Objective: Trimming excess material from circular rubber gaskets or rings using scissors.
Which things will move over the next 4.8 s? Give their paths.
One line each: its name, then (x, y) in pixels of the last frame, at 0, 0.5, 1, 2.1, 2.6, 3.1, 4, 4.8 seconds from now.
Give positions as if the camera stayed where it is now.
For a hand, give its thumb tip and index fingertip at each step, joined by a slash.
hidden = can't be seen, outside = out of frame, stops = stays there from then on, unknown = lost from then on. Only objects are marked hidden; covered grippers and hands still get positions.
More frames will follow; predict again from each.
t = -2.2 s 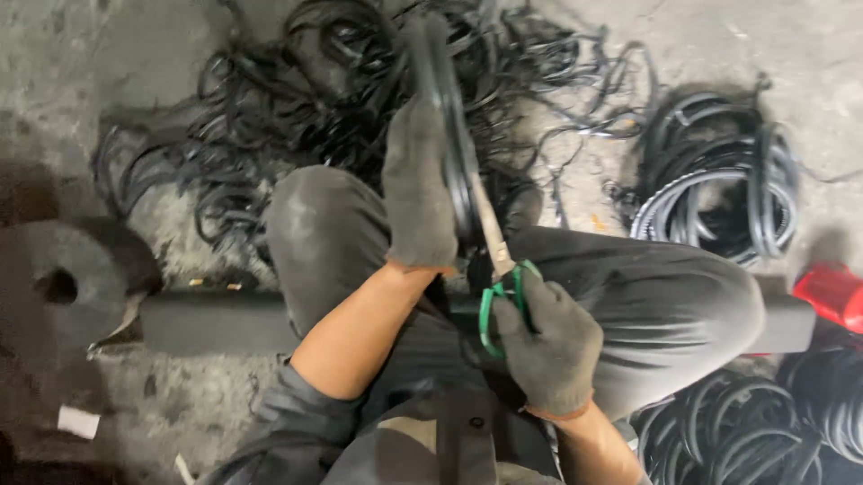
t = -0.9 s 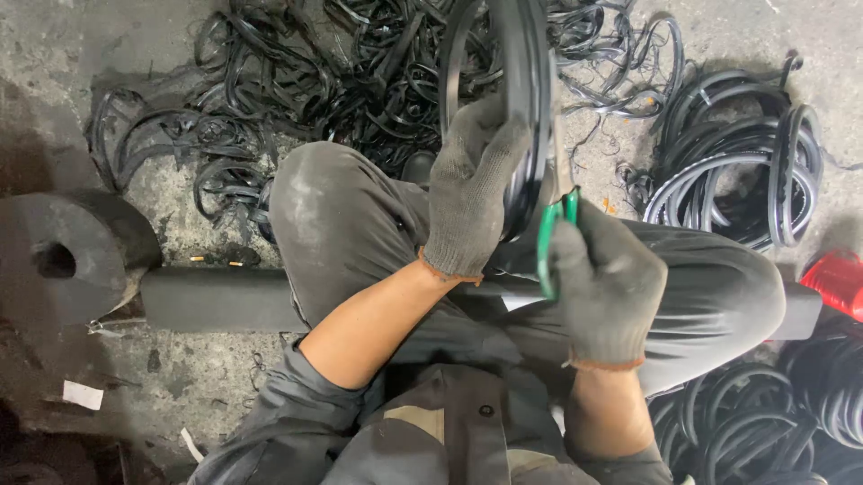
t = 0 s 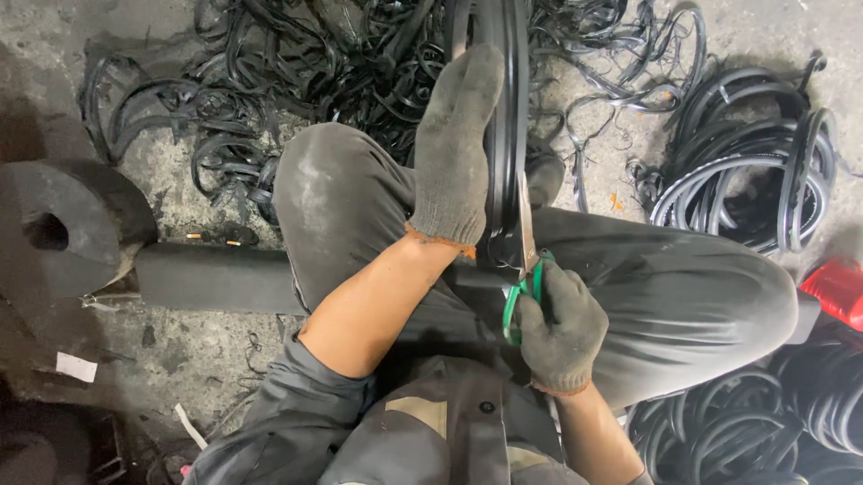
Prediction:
black rubber gasket ring: (507, 115) (516, 112) (532, 98) (506, 114) (505, 117) (516, 110) (516, 118) (496, 114)
green-handled scissors: (529, 256) (536, 239) (550, 211) (530, 237) (534, 251) (539, 235) (556, 243) (524, 240)
left hand: (481, 70)/(490, 46) (499, 77)/(504, 50) (522, 97)/(522, 79) (483, 70)/(495, 50) (480, 72)/(484, 42) (494, 72)/(501, 54) (490, 82)/(502, 63) (472, 59)/(483, 47)
right hand: (528, 295)/(543, 261) (528, 279)/(552, 248) (544, 256)/(561, 225) (523, 271)/(546, 239) (532, 283)/(550, 250) (532, 275)/(555, 243) (556, 275)/(568, 245) (515, 281)/(540, 247)

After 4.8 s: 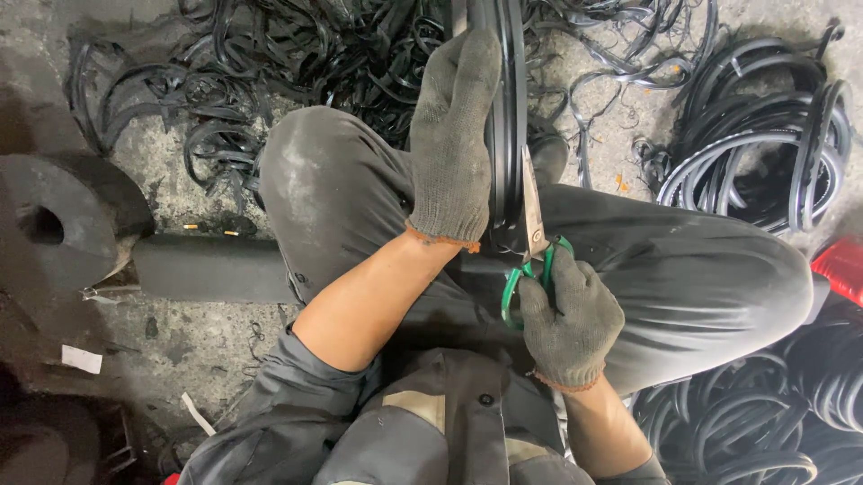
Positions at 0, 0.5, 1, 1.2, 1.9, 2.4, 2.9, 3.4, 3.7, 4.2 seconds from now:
black rubber gasket ring: (506, 105) (518, 105) (521, 99) (531, 97) (529, 109) (519, 111) (533, 110) (521, 107) (527, 108) (551, 103)
green-handled scissors: (535, 236) (543, 228) (553, 207) (561, 193) (571, 226) (543, 243) (576, 231) (545, 244) (548, 235) (568, 215)
left hand: (481, 48)/(494, 35) (493, 66)/(504, 46) (500, 71)/(503, 45) (505, 77)/(512, 58) (503, 66)/(526, 75) (495, 49)/(502, 31) (511, 64)/(519, 34) (492, 55)/(501, 26) (503, 60)/(506, 27) (533, 77)/(540, 48)
right hand: (526, 278)/(552, 243) (534, 271)/(558, 235) (545, 256)/(565, 222) (556, 242)/(571, 210) (570, 263)/(582, 228) (536, 283)/(554, 253) (568, 267)/(583, 230) (541, 284)/(561, 250) (541, 277)/(563, 244) (556, 257)/(577, 228)

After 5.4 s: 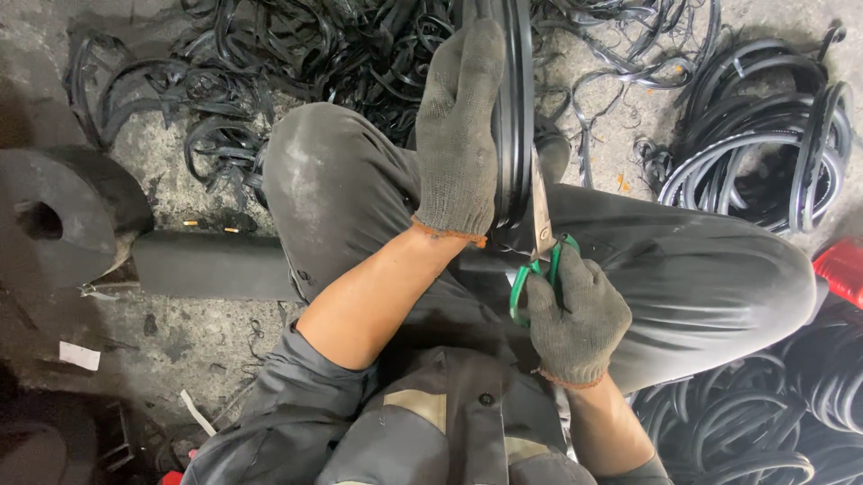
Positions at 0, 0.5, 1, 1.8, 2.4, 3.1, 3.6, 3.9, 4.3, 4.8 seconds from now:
green-handled scissors: (543, 236) (548, 228) (550, 204) (575, 214) (537, 234) (572, 216) (539, 234) (536, 227) (540, 224) (546, 211)
left hand: (482, 48)/(506, 39) (492, 63)/(497, 37) (490, 64)/(494, 30) (497, 58)/(516, 57) (469, 41)/(493, 36) (487, 49)/(509, 69) (473, 44)/(494, 45) (474, 54)/(486, 48) (480, 54)/(492, 58) (487, 58)/(499, 69)
right hand: (533, 272)/(560, 241) (539, 270)/(564, 240) (542, 248)/(564, 217) (579, 250)/(590, 219) (530, 271)/(552, 244) (566, 252)/(585, 217) (538, 273)/(557, 241) (529, 266)/(555, 234) (532, 265)/(555, 235) (536, 257)/(559, 226)

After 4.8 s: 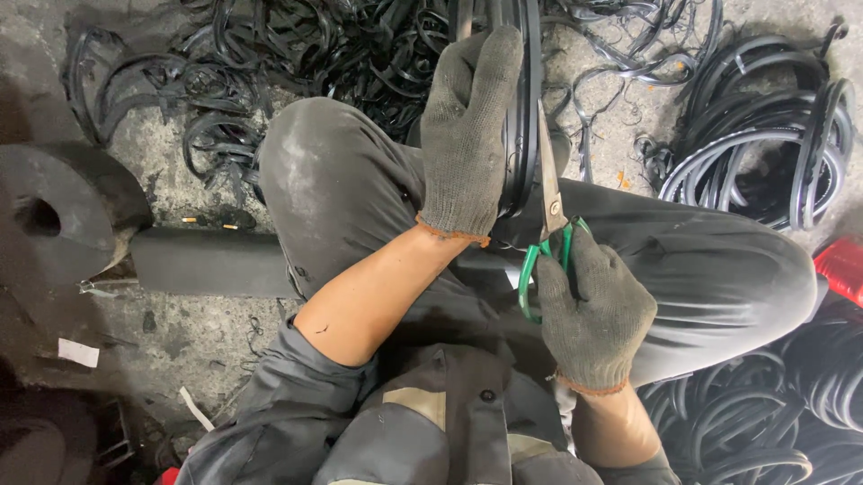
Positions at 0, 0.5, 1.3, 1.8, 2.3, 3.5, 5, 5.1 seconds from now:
green-handled scissors: (554, 212) (559, 203) (566, 233) (545, 236) stops
left hand: (502, 55)/(513, 66) (517, 49)/(519, 61) (509, 60)/(531, 50) (496, 53)/(508, 33) (490, 48)/(506, 41) (485, 49)/(501, 47) (487, 36)/(504, 52) (485, 34)/(504, 52)
right hand: (543, 257)/(567, 227) (551, 250)/(573, 218) (564, 270)/(577, 234) (538, 272)/(560, 241) stops

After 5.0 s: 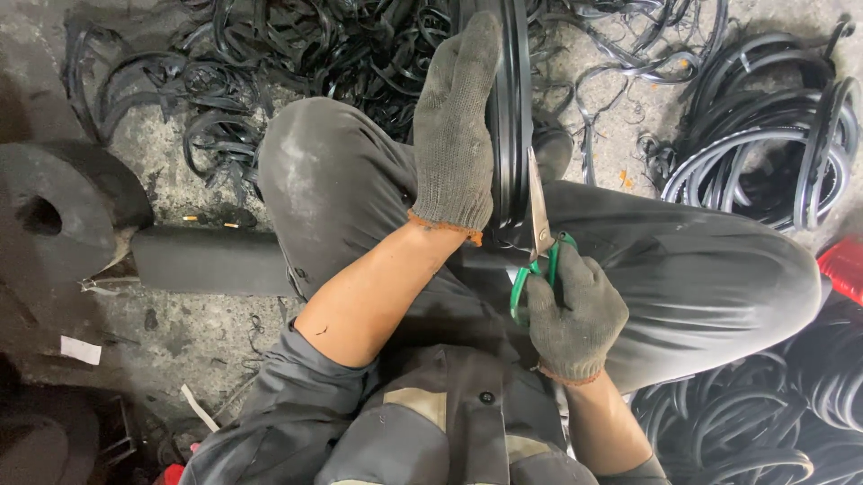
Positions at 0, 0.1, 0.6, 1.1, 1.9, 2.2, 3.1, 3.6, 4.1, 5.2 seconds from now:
black rubber gasket ring: (510, 100) (508, 99) (523, 99) (514, 103) (505, 101) (502, 102) (505, 103) (534, 97) (526, 106) (515, 105)
green-handled scissors: (542, 234) (539, 234) (551, 218) (551, 242) (535, 235) (533, 230) (537, 212) (567, 182) (574, 217) (542, 228)
left hand: (484, 34)/(502, 49) (482, 32)/(502, 49) (501, 55)/(511, 52) (481, 47)/(510, 45) (476, 48)/(499, 44) (471, 47)/(491, 40) (481, 45)/(490, 34) (521, 74)/(528, 64) (507, 61)/(526, 64) (496, 57)/(503, 45)
right hand: (536, 272)/(556, 242) (533, 271)/(558, 240) (541, 257)/(561, 231) (550, 277)/(562, 242) (528, 272)/(554, 241) (527, 270)/(553, 239) (531, 255)/(552, 225) (556, 229)/(579, 197) (577, 254)/(585, 224) (531, 267)/(561, 234)

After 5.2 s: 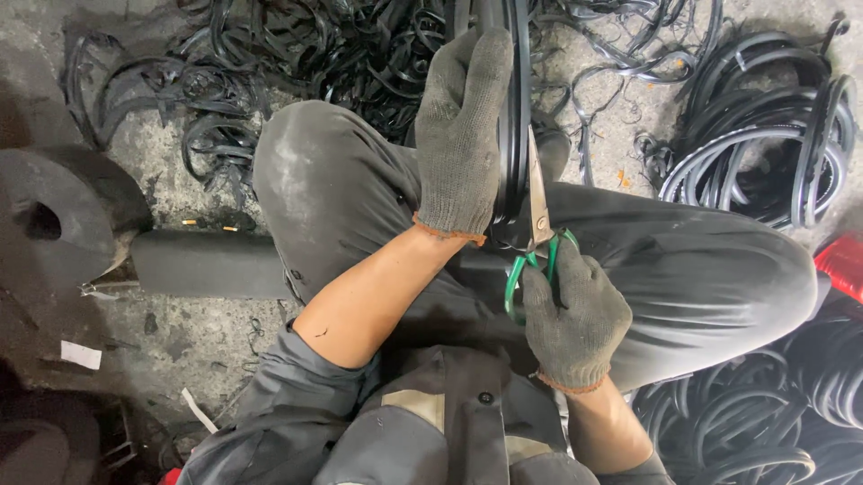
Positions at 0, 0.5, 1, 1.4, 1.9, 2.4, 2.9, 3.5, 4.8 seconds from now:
green-handled scissors: (541, 226) (545, 217) (572, 221) (544, 238) (540, 229) (563, 224) (537, 237) (536, 227) (555, 204)
left hand: (494, 53)/(501, 41) (503, 55)/(513, 54) (510, 45)/(524, 42) (483, 30)/(505, 40) (484, 49)/(504, 50) (496, 62)/(520, 77) (457, 45)/(488, 48) (464, 44)/(492, 44) (500, 51)/(508, 43)
right hand: (529, 266)/(559, 232) (534, 259)/(557, 229) (572, 260)/(583, 227) (546, 276)/(558, 245) (530, 266)/(556, 235) (561, 258)/(577, 222) (532, 276)/(550, 245) (532, 269)/(555, 234) (550, 249)/(568, 215)

